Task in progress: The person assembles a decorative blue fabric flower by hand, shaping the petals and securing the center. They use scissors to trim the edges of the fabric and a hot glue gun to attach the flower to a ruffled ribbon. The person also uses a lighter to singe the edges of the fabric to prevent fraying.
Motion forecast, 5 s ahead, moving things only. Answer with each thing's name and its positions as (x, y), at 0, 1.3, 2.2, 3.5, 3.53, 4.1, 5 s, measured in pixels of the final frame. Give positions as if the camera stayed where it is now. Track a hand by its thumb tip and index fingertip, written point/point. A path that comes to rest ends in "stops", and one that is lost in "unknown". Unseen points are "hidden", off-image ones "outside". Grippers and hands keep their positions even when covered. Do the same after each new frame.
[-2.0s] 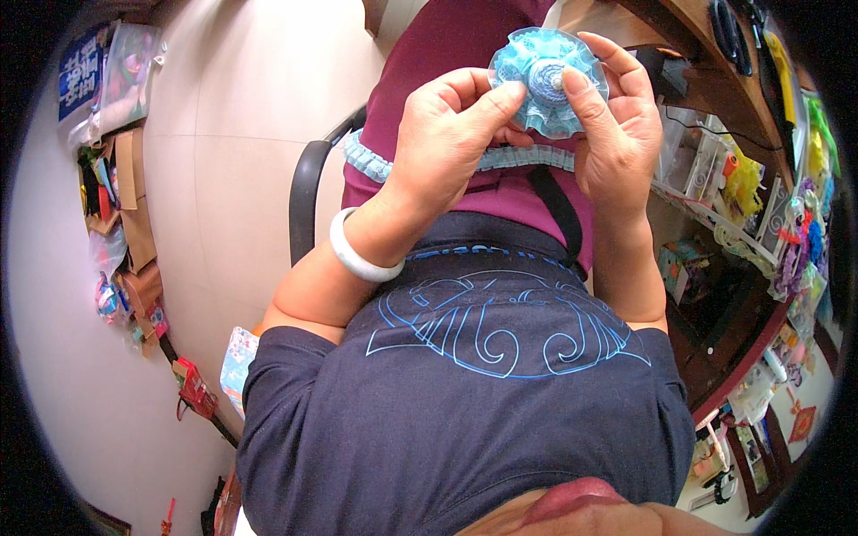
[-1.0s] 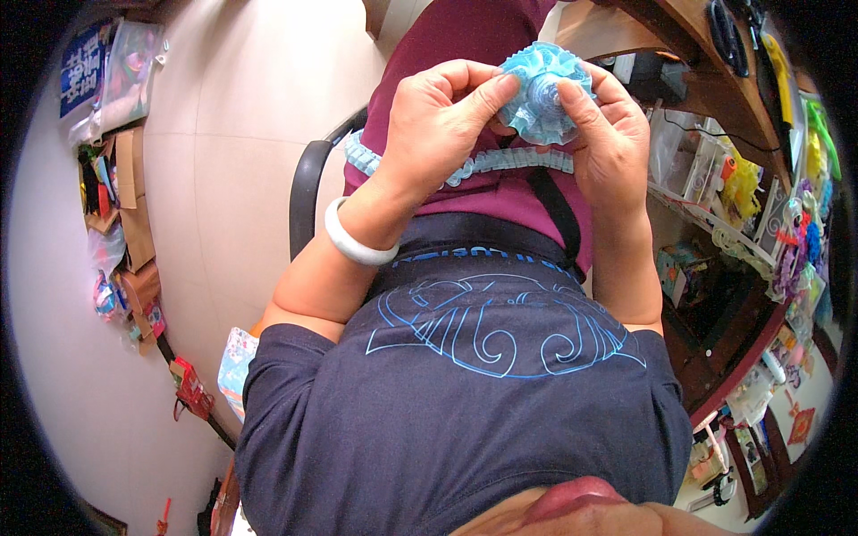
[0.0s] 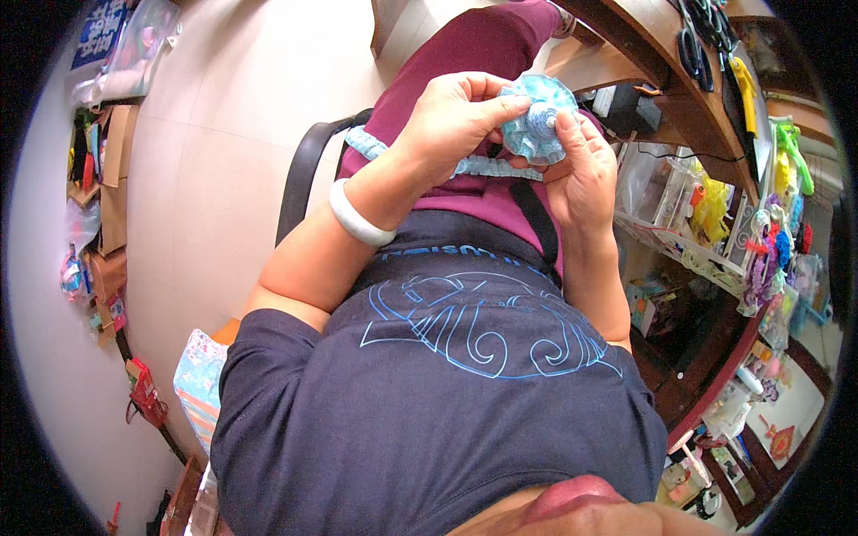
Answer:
blue ruffled fabric flower: (539, 119) (522, 130) (536, 99) (532, 3) (537, 1) outside (603, 8)
left hand: (523, 99)/(521, 97) (508, 54)/(522, 104) (522, 70)/(524, 92) (537, 8)/outside (543, 7)/outside outside (608, 27)/outside
right hand: (568, 114)/(544, 104) (544, 123)/(532, 118) (558, 96)/(536, 95) (757, 62)/(751, 58) (756, 60)/(751, 56) outside (625, 3)/outside

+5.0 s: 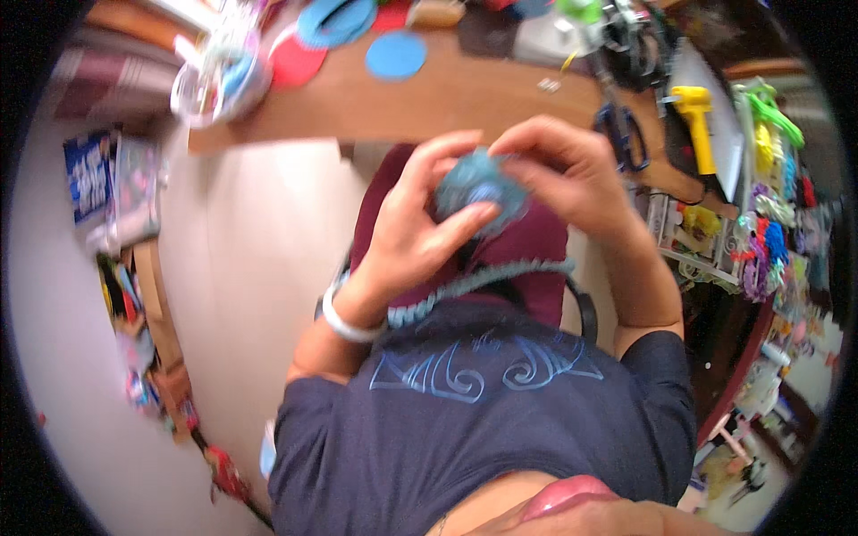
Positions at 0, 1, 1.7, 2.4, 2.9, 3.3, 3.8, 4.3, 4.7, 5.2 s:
blue ruffled fabric flower: (480, 193) (481, 90) (487, 99) (484, 97) (490, 88) (507, 108) (477, 184) (476, 211) (473, 223) (467, 230)
dark lighter: hidden hidden hidden hidden hidden (729, 113) (542, 342) (568, 190) stops
left hand: (489, 215)/(466, 147) (483, 96)/(460, 54) (490, 104)/(458, 64) (485, 102)/(457, 62) (492, 93)/(462, 43) (509, 118)/(449, 34) (491, 200)/(465, 122) (487, 227)/(473, 160) (482, 238)/(474, 173) (475, 242)/(469, 183)
right hand: (502, 172)/(494, 159) outside outside outside outside (754, 114)/(746, 86) (552, 343)/(505, 306) (586, 176)/(544, 154) (575, 182)/(550, 160) (592, 177)/(560, 134)

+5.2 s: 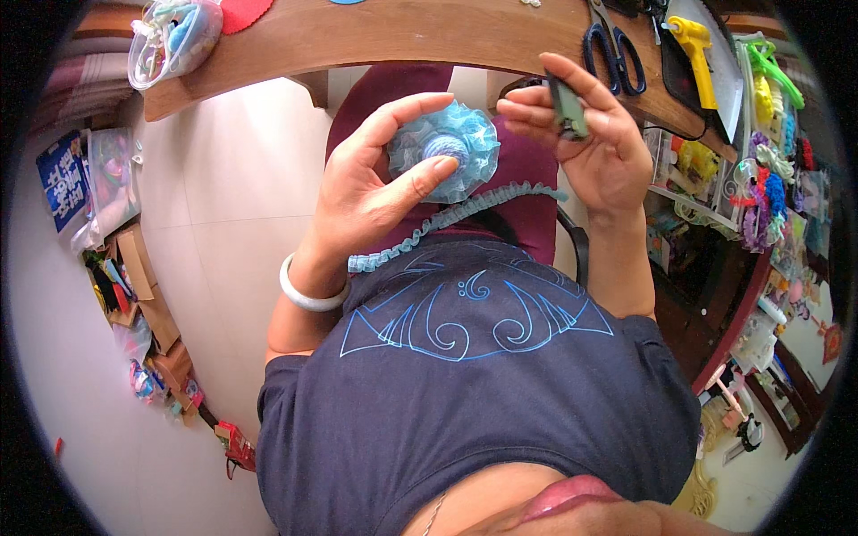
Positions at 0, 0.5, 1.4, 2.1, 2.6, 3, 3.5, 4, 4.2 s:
blue ruffled fabric flower: (445, 151) (443, 154) (449, 159) (453, 166) (454, 165) (463, 170) (472, 179) (475, 180) (478, 185)
dark lighter: (567, 107) (562, 105) (548, 119) (549, 123) (548, 125) (539, 134) (509, 134) (525, 140) (528, 145)
left hand: (455, 164)/(446, 99) (453, 170)/(445, 106) (460, 174)/(454, 113) (463, 182)/(457, 119) (465, 182)/(458, 118) (477, 191)/(474, 123) (485, 198)/(485, 130) (486, 208)/(488, 134) (489, 215)/(492, 141)
right hand: (590, 96)/(551, 50) (580, 96)/(535, 91) (588, 87)/(525, 99) (568, 92)/(530, 123) (562, 93)/(531, 129) (546, 102)/(518, 141) (518, 116)/(508, 142) (534, 119)/(522, 146) (529, 125)/(525, 151)

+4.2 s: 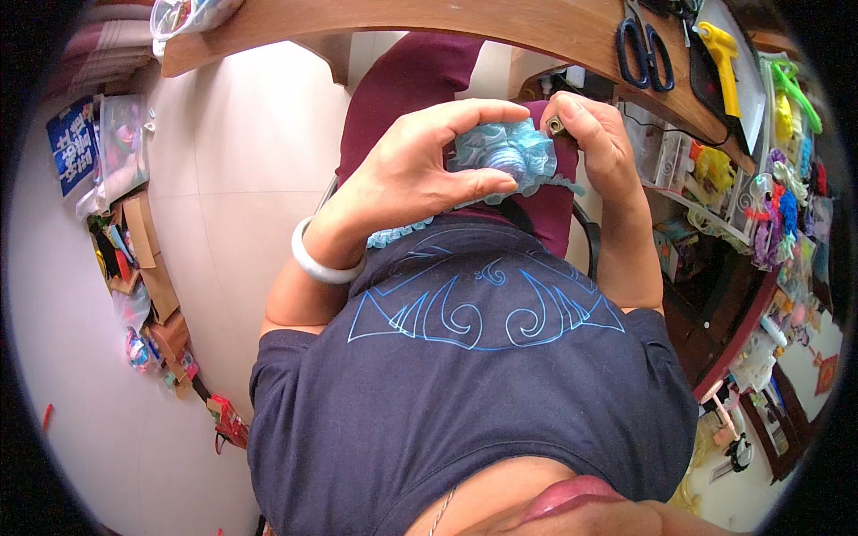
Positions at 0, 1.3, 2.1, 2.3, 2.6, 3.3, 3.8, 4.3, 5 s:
blue ruffled fabric flower: (504, 159) (496, 151) (479, 143) (449, 128) (456, 107) (477, 51) (450, 76) (423, 93) (445, 104)
dark lighter: (556, 126) (573, 105) (664, 74) (754, 33) hidden hidden hidden hidden hidden
left hand: (513, 191)/(521, 117) (504, 175)/(499, 74) (480, 147)/(478, 70) (447, 130)/(456, 79) (450, 110)/(454, 61) (483, 55)/outside (454, 76)/(437, 22) (392, 89)/(401, 59) (424, 122)/(426, 82)
right hand: (560, 105)/(552, 133) (534, 110)/(523, 108) (662, 71)/(647, 42) (754, 32)/(745, 15) unknown

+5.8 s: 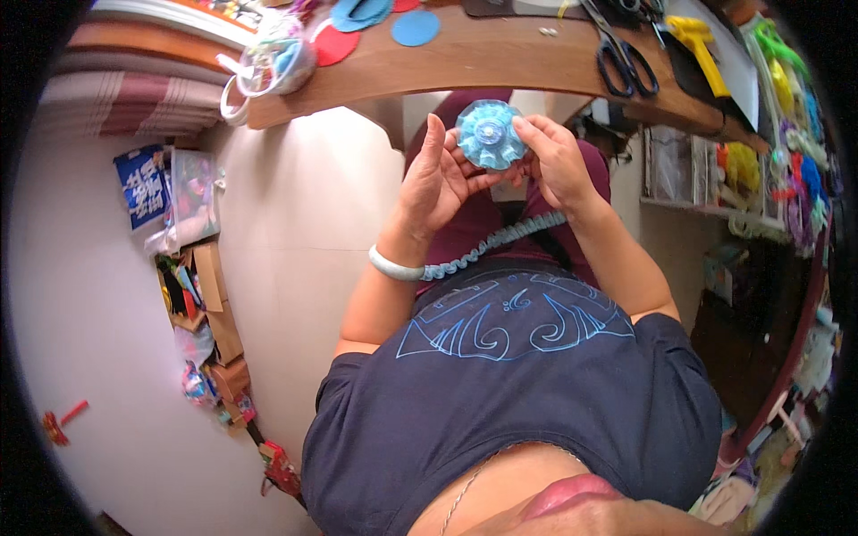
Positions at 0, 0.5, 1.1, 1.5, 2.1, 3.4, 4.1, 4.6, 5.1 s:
blue ruffled fabric flower: (491, 134) (548, 159) (771, 211) (766, 211) (685, 92) (739, 142) (759, 244) (599, 46) hidden
light blue ruffled ribbon: (488, 244) (488, 244) (488, 244) (488, 244) (488, 244) (488, 244) (488, 244) (488, 244) (532, 225)
left hand: (433, 119)/(487, 124) (534, 170)/(532, 142) (501, 174)/(502, 161) (509, 212)/(508, 189) (513, 238)/(519, 221) (518, 249)/(524, 232) (515, 246)/(517, 231) (526, 245)/(528, 235) (518, 237)/(529, 224)
right hand: (520, 121)/(511, 134) (569, 151)/(556, 154) (772, 230)/(768, 218) (766, 233)/(763, 220) (708, 112)/(694, 100) (748, 171)/(743, 155) (759, 262)/(757, 251) (633, 50)/(615, 46) unknown

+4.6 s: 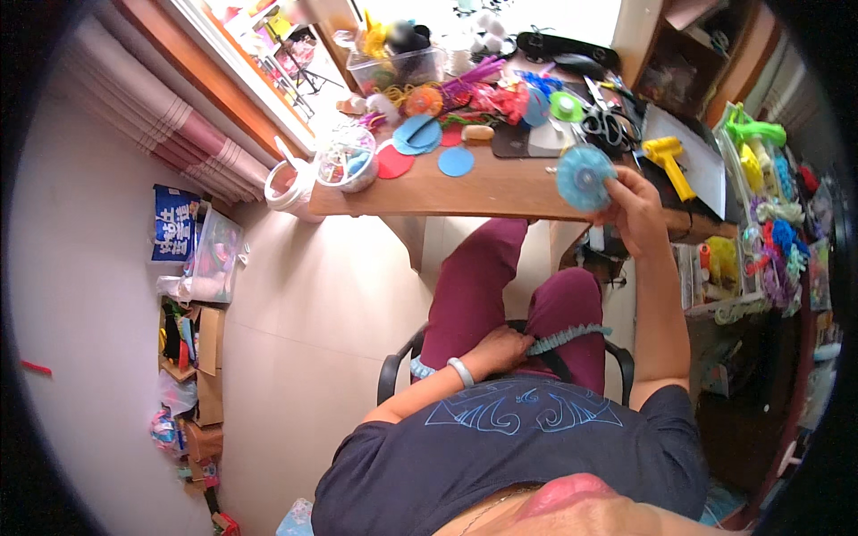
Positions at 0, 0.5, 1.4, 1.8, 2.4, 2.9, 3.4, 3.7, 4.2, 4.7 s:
blue ruffled fabric flower: (586, 177) outside hidden hidden hidden hidden hidden hidden hidden hidden
light blue ruffled ribbon: (539, 346) (532, 334) (464, 290) (451, 298) (461, 331) (475, 332) (490, 343) (491, 341) (505, 320) (505, 320)
green felt disc with white cap: (566, 106) (566, 106) (566, 106) (566, 106) (566, 106) (566, 106) (566, 106) (567, 115) (567, 199) (542, 235)
left hand: (525, 354)/(528, 345) (519, 344)/(529, 334) (463, 299)/(467, 267) (458, 307)/(462, 276) (353, 316)/(361, 311) (349, 283)/(340, 268) (552, 107)/(560, 88) (564, 117)/(559, 103) (562, 206)/(572, 178) (548, 249)/(531, 199)
right hand: (610, 176)/(598, 176) outside (493, 380)/(456, 382) (474, 300)/(456, 270) (486, 349)/(481, 340) (515, 339)/(509, 333) (521, 349)/(519, 341) (522, 341)/(518, 332) (586, 231)/(574, 224) (563, 233)/(554, 238)

